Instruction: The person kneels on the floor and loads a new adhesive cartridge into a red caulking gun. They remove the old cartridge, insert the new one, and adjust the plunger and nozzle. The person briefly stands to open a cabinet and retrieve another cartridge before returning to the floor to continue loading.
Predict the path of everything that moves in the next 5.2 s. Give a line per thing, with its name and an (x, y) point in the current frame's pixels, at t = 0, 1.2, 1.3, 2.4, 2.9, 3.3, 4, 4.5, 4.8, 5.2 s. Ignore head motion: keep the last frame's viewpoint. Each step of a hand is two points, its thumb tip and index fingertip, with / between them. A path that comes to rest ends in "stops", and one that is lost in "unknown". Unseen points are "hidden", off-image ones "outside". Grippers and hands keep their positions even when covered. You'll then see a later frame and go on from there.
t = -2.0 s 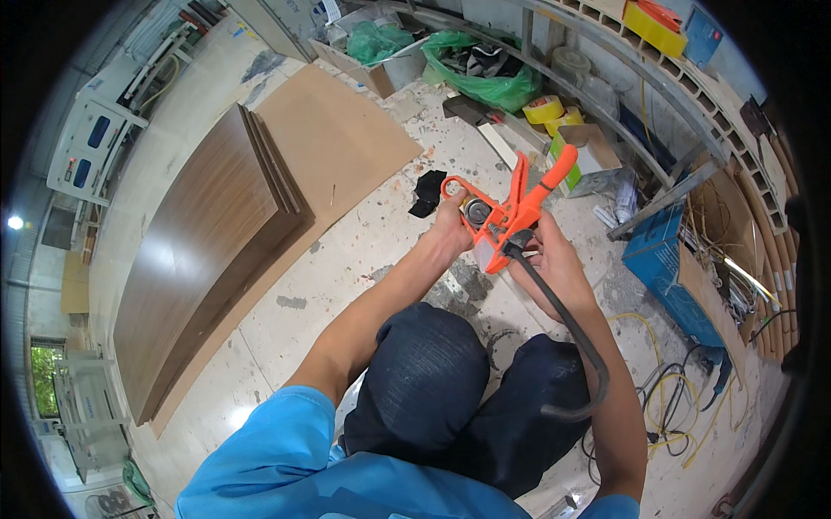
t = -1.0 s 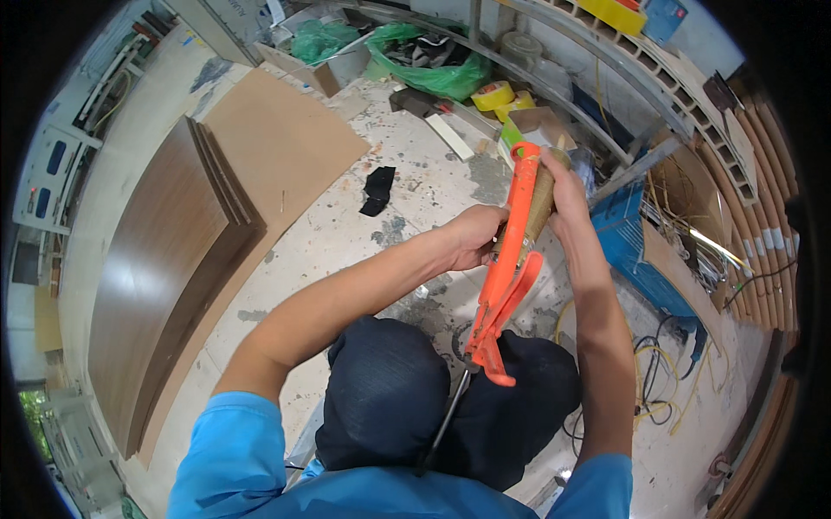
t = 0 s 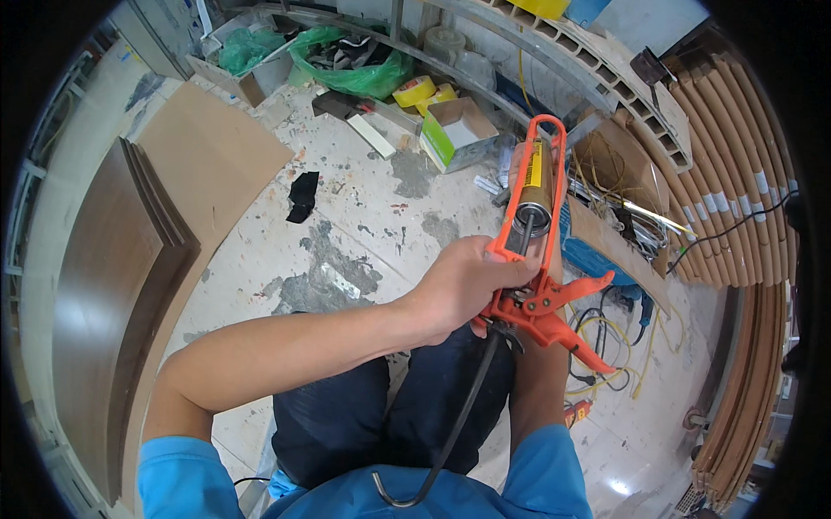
orange caulking gun: (522, 283) (499, 259) (496, 259) (493, 248) (487, 250) (485, 256) (485, 252) (488, 247) stops
used gold cartridge with yellow label: (535, 184) (511, 184) (509, 184) (490, 179) (485, 178) (485, 180) (488, 176) (486, 169) (482, 177) (490, 163)
left hand: (534, 264)/(524, 273) (509, 242)/(509, 255) (504, 244)/(506, 257) (486, 207)/(494, 222) (482, 207)/(489, 220) (483, 219)/(487, 229) (484, 215)/(490, 227) (482, 202)/(493, 217) (479, 206)/(489, 217) (484, 201)/(494, 213)
right hand: (573, 163)/(548, 160) (543, 172)/(520, 167) (541, 183)/(519, 179) (509, 258)/(503, 254) (508, 265)/(502, 260) (506, 268)/(501, 263) (500, 265)/(495, 261) stops

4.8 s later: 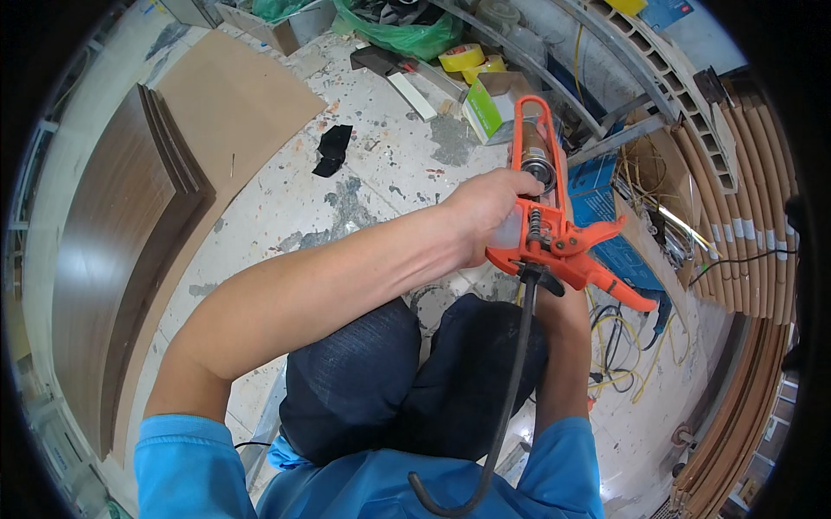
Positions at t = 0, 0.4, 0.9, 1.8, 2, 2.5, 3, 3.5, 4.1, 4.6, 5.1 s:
orange caulking gun: (539, 227) (544, 224) (538, 234) (545, 243) (540, 243) (543, 252) (494, 185) (491, 168) (478, 148) (442, 39) hidden
used gold cartridge with yellow label: (536, 156) (546, 143) (543, 151) (551, 153) (549, 154) (553, 160) (578, 195) (685, 207) hidden hidden hidden
left hand: (538, 185)/(546, 199) (545, 180)/(552, 195) (543, 191)/(545, 207) (552, 203)/(555, 219) (548, 201)/(551, 222) (552, 213)/(555, 233) (501, 126)/(503, 161) (485, 103)/(493, 138) (457, 88)/(469, 108) outside unknown
right hand: (540, 256)/(534, 249) (543, 254)/(536, 246) (547, 251)/(539, 249) (570, 128)/(554, 129) (567, 122)/(551, 121) (565, 149)/(552, 145) (582, 183)/(589, 168) (605, 229)/(607, 221) (513, 189)/(496, 181) (571, 266)/(538, 276) unknown

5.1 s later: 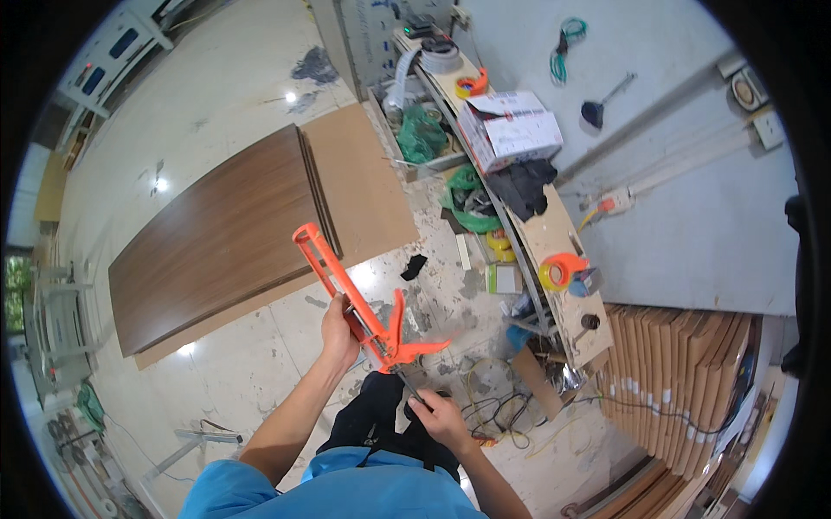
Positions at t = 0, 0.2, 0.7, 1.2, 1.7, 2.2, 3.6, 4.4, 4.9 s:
orange caulking gun: (364, 322) (347, 317) (317, 240) (243, 175) (218, 116) (199, 76) (217, 4) (218, 8) (211, 27)
left hand: (338, 291)/(357, 293) (315, 286)/(332, 286) (296, 217)/(319, 220) (227, 169)/(237, 167) (203, 117)/(210, 114) (184, 82)/(192, 77) outside (220, 2)/(220, 4) (212, 23)/(214, 24)
right hand: (414, 402)/(415, 399) (401, 401)/(404, 401) (382, 310)/(392, 319) (353, 137)/(358, 134) (295, 34)/(301, 35) outside outside outside outside

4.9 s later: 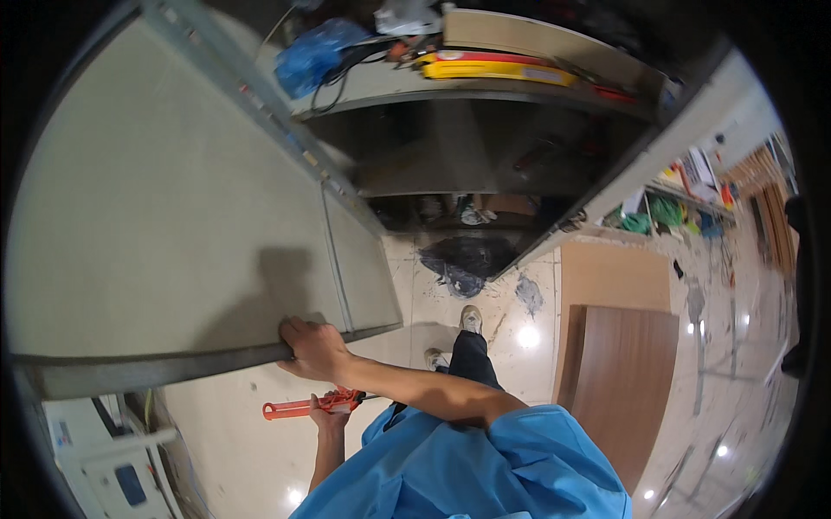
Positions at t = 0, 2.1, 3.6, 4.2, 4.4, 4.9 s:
orange caulking gun: (327, 404) (388, 414) (304, 360) (284, 357) (302, 297) (358, 223)
grey metal cabinet door: (195, 221) (265, 212) (331, 55) (395, 99) (395, 99) (365, 1)
grey metal cabinet door with padlock: (623, 175) (623, 175) (623, 175) (623, 175) (727, 250) (756, 224)
left hand: (312, 398)/(325, 396) (378, 416)/(381, 410) (305, 350)/(311, 356) (281, 350)/(285, 345) (322, 308)/(312, 271) (375, 246)/(359, 177)
right hand: (282, 363)/(286, 332) (196, 325)/(194, 310) (488, 230)/(489, 225) (666, 355)/(663, 352) (672, 352)/(680, 338) (622, 321)/(634, 304)

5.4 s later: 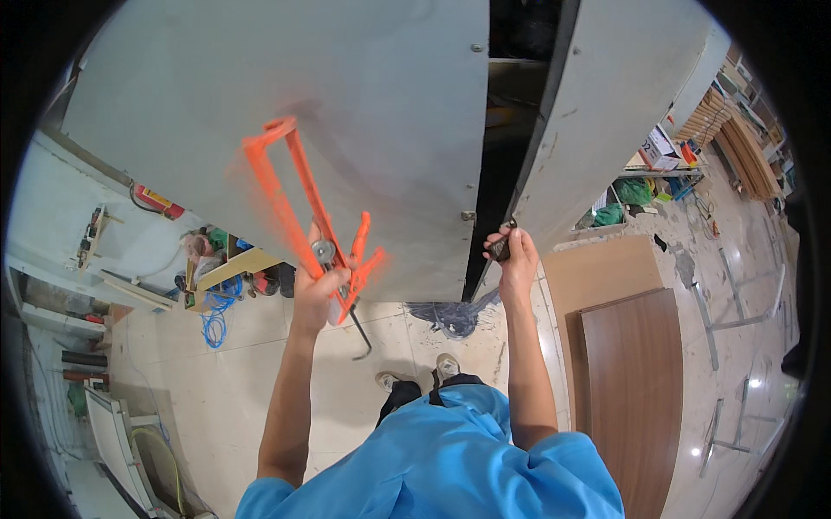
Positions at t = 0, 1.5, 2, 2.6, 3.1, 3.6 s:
orange caulking gun: (325, 257) (291, 256) (210, 393) (217, 354) (286, 248) (302, 184)
grey metal cabinet door: (325, 130) (405, 133) (442, 176) (442, 176) (335, 79) (315, 71)
grey metal cabinet door with padlock: (604, 117) (549, 146) (622, 176) (616, 172) (611, 167) (551, 153)
left hand: (345, 272)/(325, 216) (307, 278)/(301, 238) (218, 392)/(212, 380) (228, 364)/(226, 352) (277, 285)/(288, 263) (300, 218)/(312, 205)
right hand: (519, 229)/(503, 231) (511, 199)/(501, 207) (511, 243)/(501, 248) (478, 292)/(496, 290) (565, 282)/(581, 274) (521, 222)/(515, 223)

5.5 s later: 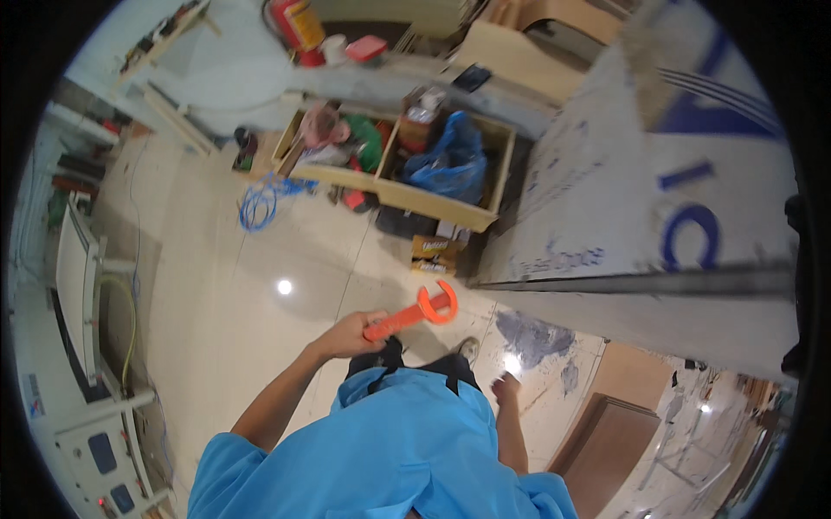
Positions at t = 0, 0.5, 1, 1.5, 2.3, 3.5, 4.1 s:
orange caulking gun: (396, 322) (329, 363) (323, 362) (314, 357) (363, 285) (589, 487) (680, 445)
new gold cartridge with white nozzle: hidden hidden hidden hidden (436, 299) (574, 515) (640, 492)
left hand: (384, 346)/(391, 328) (331, 378)/(328, 372) (339, 372)/(335, 363) (330, 366)/(326, 358) (364, 310)/(366, 296) (571, 507)/(577, 501) (688, 445)/(683, 443)
right hand: (496, 376)/(497, 375) (441, 271)/(441, 272) (438, 265)/(442, 262) (429, 264)/(431, 266) (475, 298)/(467, 301) (623, 511)/(614, 502) (655, 515)/(656, 507)

